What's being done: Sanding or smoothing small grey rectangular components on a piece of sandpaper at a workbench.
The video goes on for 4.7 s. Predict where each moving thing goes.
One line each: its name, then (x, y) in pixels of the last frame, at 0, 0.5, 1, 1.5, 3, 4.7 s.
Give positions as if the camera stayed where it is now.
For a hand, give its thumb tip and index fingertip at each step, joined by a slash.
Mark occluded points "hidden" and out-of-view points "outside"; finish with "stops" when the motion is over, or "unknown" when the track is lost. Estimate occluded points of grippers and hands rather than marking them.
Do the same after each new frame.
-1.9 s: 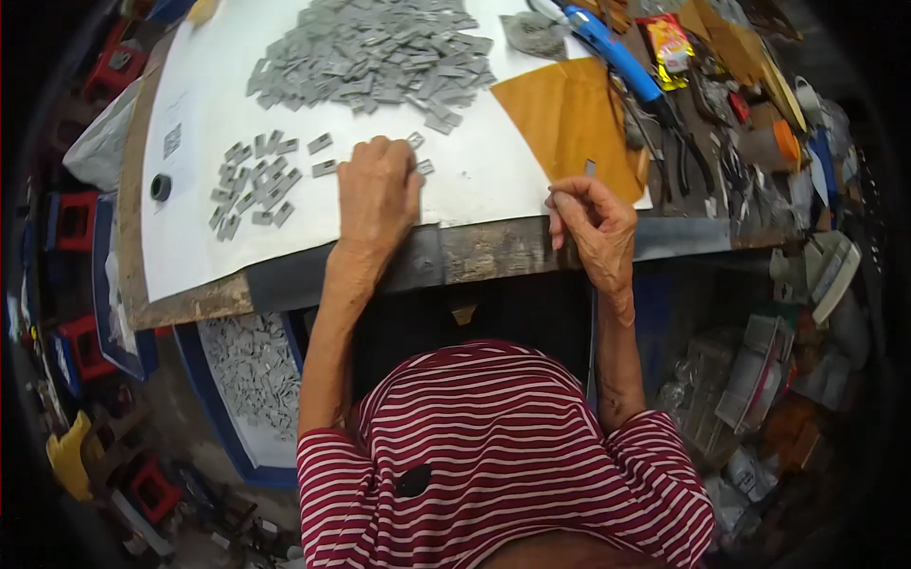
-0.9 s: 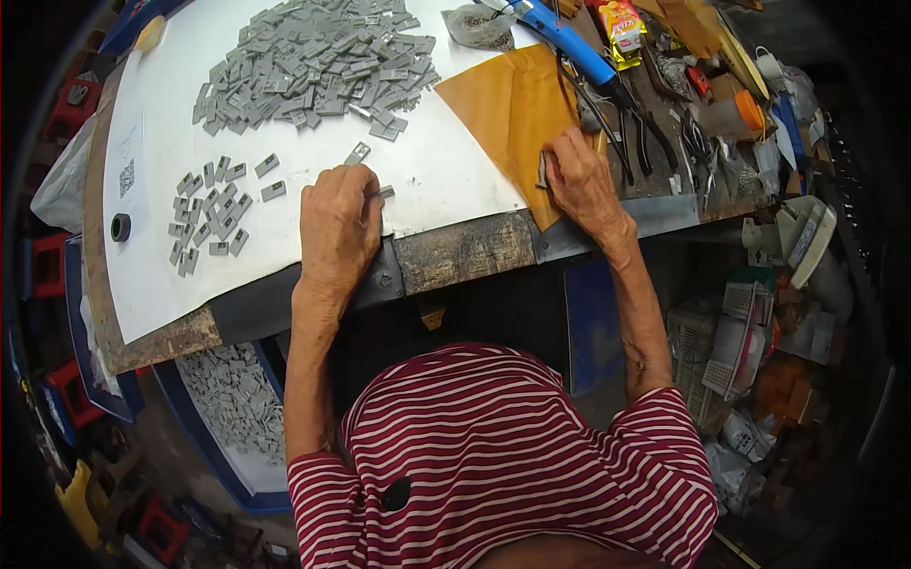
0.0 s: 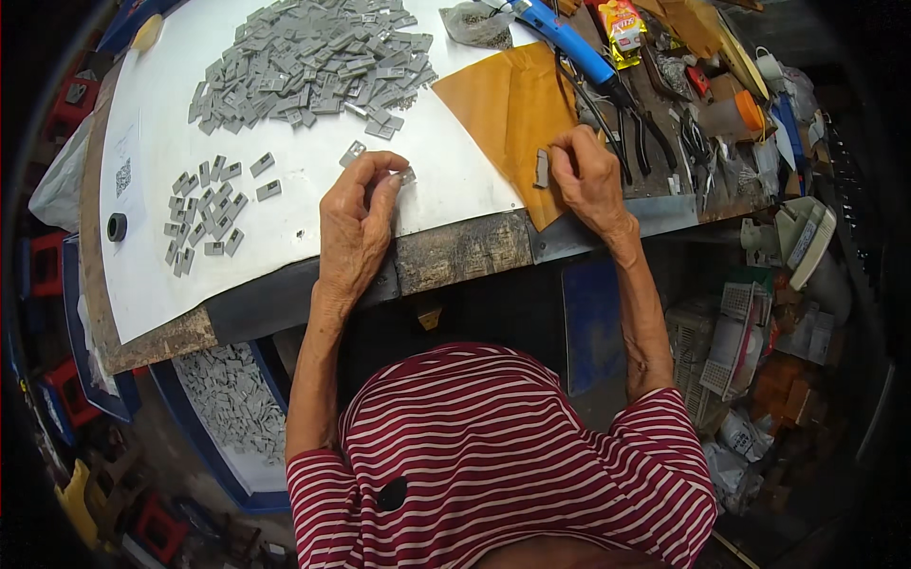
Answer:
small grey rectangular piece: (404, 176) (413, 176) (408, 179) (415, 183) (416, 192) (326, 205)
left hand: (394, 179)/(400, 169) (408, 182)/(410, 169) (410, 190)/(410, 170) (413, 195)/(413, 178) (414, 199)/(420, 182) (336, 215)/(328, 202)
right hand: (558, 147)/(561, 145) (515, 149)/(507, 155) (457, 165)/(452, 168) (444, 175)/(443, 171) (434, 187)/(431, 184) (377, 179)/(371, 182)

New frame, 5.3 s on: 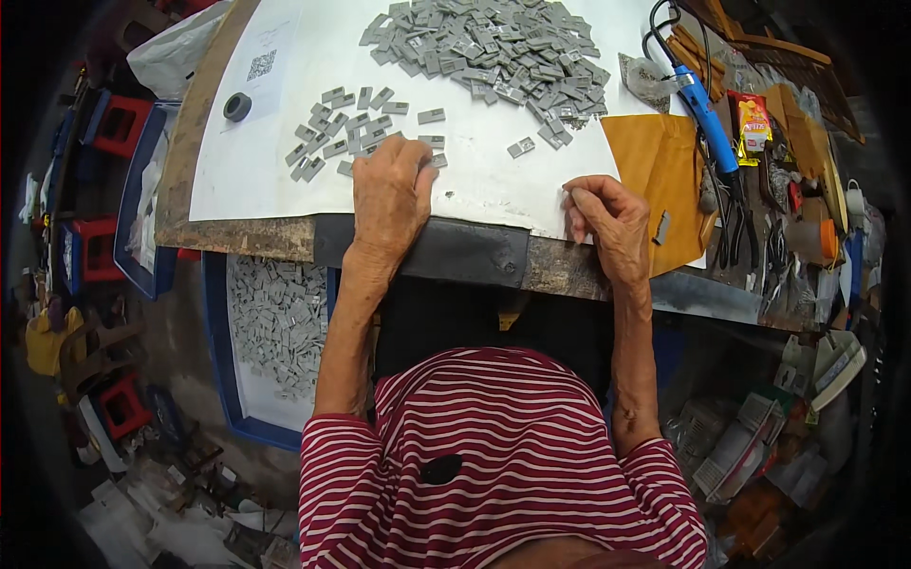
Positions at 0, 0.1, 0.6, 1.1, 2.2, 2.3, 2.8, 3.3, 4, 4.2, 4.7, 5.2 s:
small grey rectangular piece: (437, 162) (438, 160) (435, 128) stops
small grey rectangular piece: (521, 148) (521, 148) (521, 148) (527, 145) (523, 154) (524, 155) (523, 155) (525, 153) (529, 150) (529, 150) (529, 152) (550, 174)
left hand: (431, 172)/(427, 157) (432, 171)/(429, 158) (426, 136)/(422, 129) (518, 156)/(516, 143) (510, 161)/(513, 150) stops
right hand: (577, 193)/(567, 190) (577, 195)/(566, 192) (574, 197)/(564, 196) (573, 201)/(564, 198) (673, 217)/(675, 211) (672, 217)/(674, 211) (671, 218)/(674, 214) (671, 219)/(674, 212) (673, 216)/(678, 212) (674, 217)/(678, 214) (674, 220)/(677, 216) (650, 206)/(644, 209)

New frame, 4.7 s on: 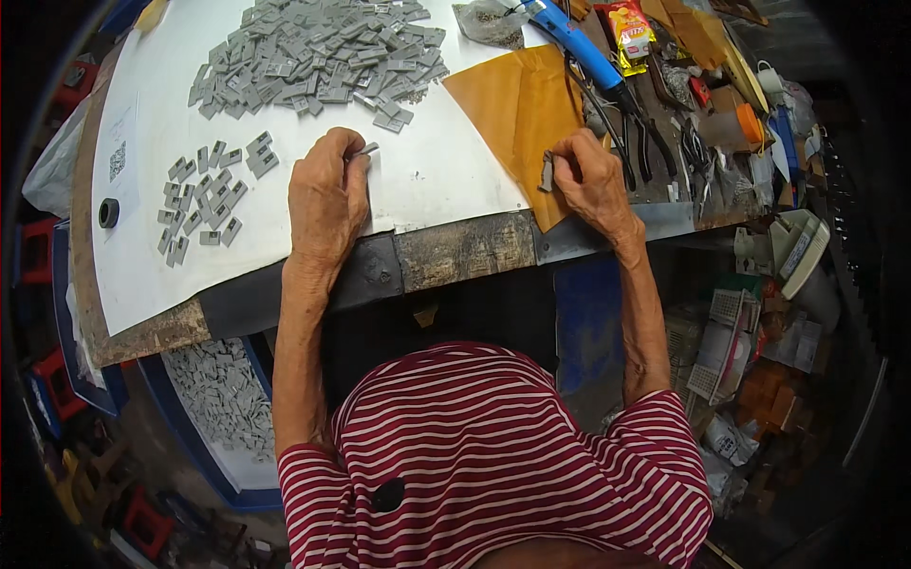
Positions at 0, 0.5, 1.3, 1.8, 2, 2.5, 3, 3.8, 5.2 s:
small grey rectangular piece: (367, 148) (391, 164) (397, 170) (394, 174) (392, 176) (398, 184) (396, 183) (398, 192) (315, 176)
left hand: (359, 159)/(358, 150) (387, 167)/(392, 157) (401, 185)/(403, 164) (399, 186)/(405, 167) (392, 186)/(401, 173) (401, 190)/(409, 181) (397, 186)/(404, 169) (398, 186)/(408, 174) (323, 184)/(313, 171)
right hand: (563, 157)/(564, 152) (522, 154)/(517, 159) (456, 154)/(451, 162) (433, 166)/(434, 167) (432, 168)/(433, 168) (428, 179)/(428, 174) (426, 184)/(427, 178) (424, 185)/(422, 180) (438, 159)/(432, 161)

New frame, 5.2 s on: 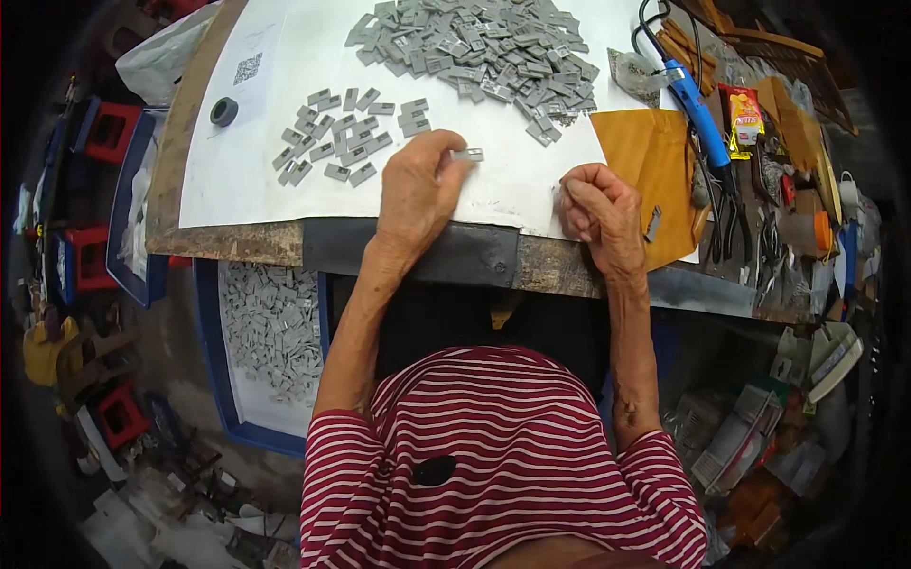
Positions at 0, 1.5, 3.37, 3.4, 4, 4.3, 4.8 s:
small grey rectangular piece: (468, 155) (405, 144) stops
small grey rectangular piece: hidden (551, 134) (524, 160) (524, 160) (533, 154) (538, 154) (547, 173)
left hand: (467, 166)/(460, 151) (524, 146)/(545, 134) (514, 163)/(516, 153) (514, 163)/(516, 153) (521, 160)/(522, 152) (527, 158)/(529, 149) (541, 177)/(542, 168)
right hand: (575, 181)/(567, 182) (627, 222)/(622, 220) (661, 214)/(666, 213) (661, 214)/(666, 213) (669, 215)/(672, 214) (676, 211)/(672, 216) (668, 209)/(664, 210)

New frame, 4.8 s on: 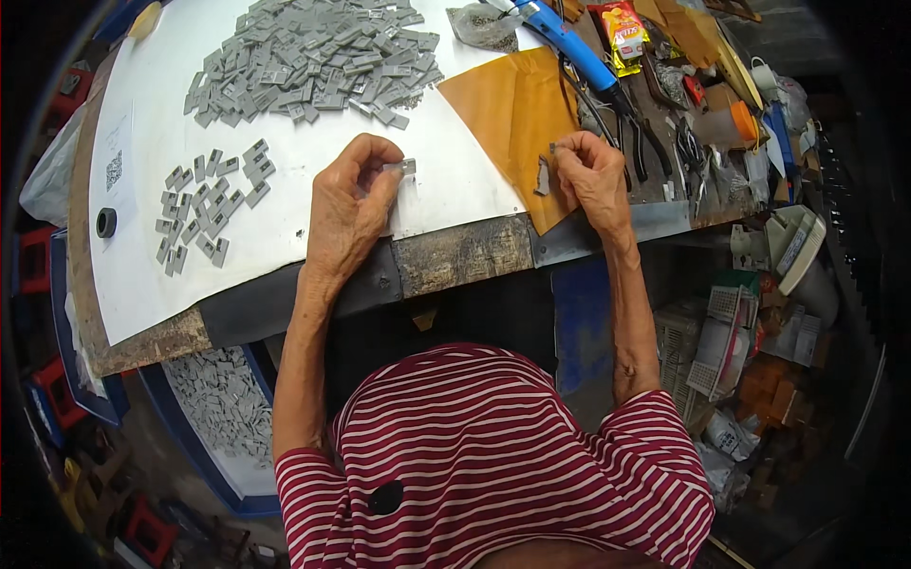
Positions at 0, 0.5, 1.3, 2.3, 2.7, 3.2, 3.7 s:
small grey rectangular piece: (403, 166) (406, 173) (412, 167) (415, 175) (417, 180) (419, 180) (421, 174)
left hand: (397, 173)/(397, 163) (398, 179)/(399, 166) (404, 170)/(406, 162) (410, 187)/(415, 170) (412, 191)/(418, 176) (413, 190)/(420, 172) (419, 184)/(419, 162)
right hand: (558, 153)/(555, 155) (557, 161)/(561, 158) (498, 154)/(489, 160) (436, 171)/(439, 166) (434, 180)/(437, 173) (431, 178)/(432, 172) (434, 168)/(435, 162)

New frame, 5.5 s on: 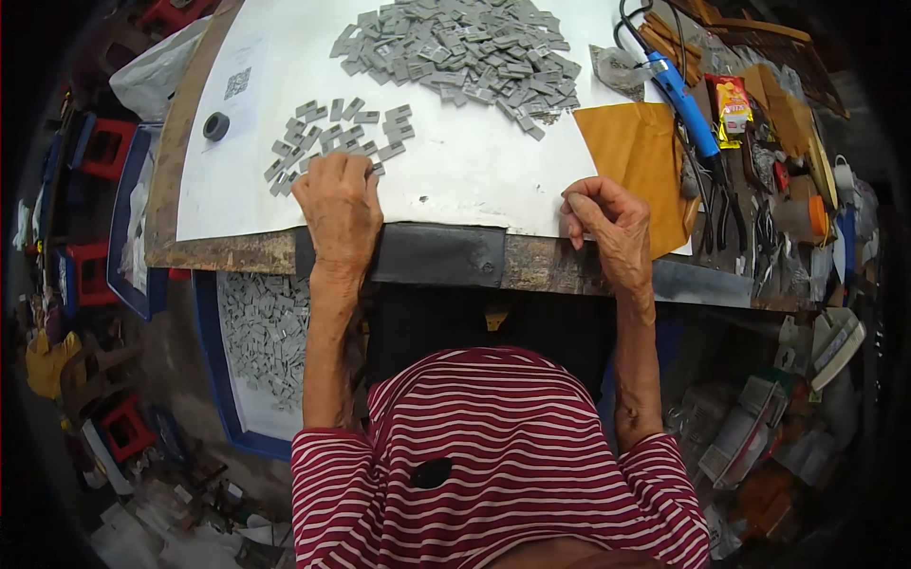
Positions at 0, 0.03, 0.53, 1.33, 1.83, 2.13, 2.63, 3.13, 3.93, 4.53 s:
small grey rectangular piece: hidden hidden hidden hidden hidden hidden hidden hidden (546, 122) (559, 150)
left hand: (376, 180)/(373, 167) (377, 179)/(375, 166) (515, 132)/(538, 119) (515, 125)/(528, 117) (505, 129)/(525, 117) (511, 125)/(526, 113) (516, 126)/(529, 115) (515, 124)/(524, 117) (546, 129)/(550, 114) (554, 140)/(553, 134)
right hand: (576, 197)/(568, 198) (576, 198)/(569, 198) (587, 203)/(579, 203) (669, 205)/(666, 205) (656, 208)/(658, 205) (653, 209)/(656, 205) (654, 210)/(658, 206) (664, 207)/(668, 204) (640, 179)/(633, 183) (584, 165)/(580, 167)

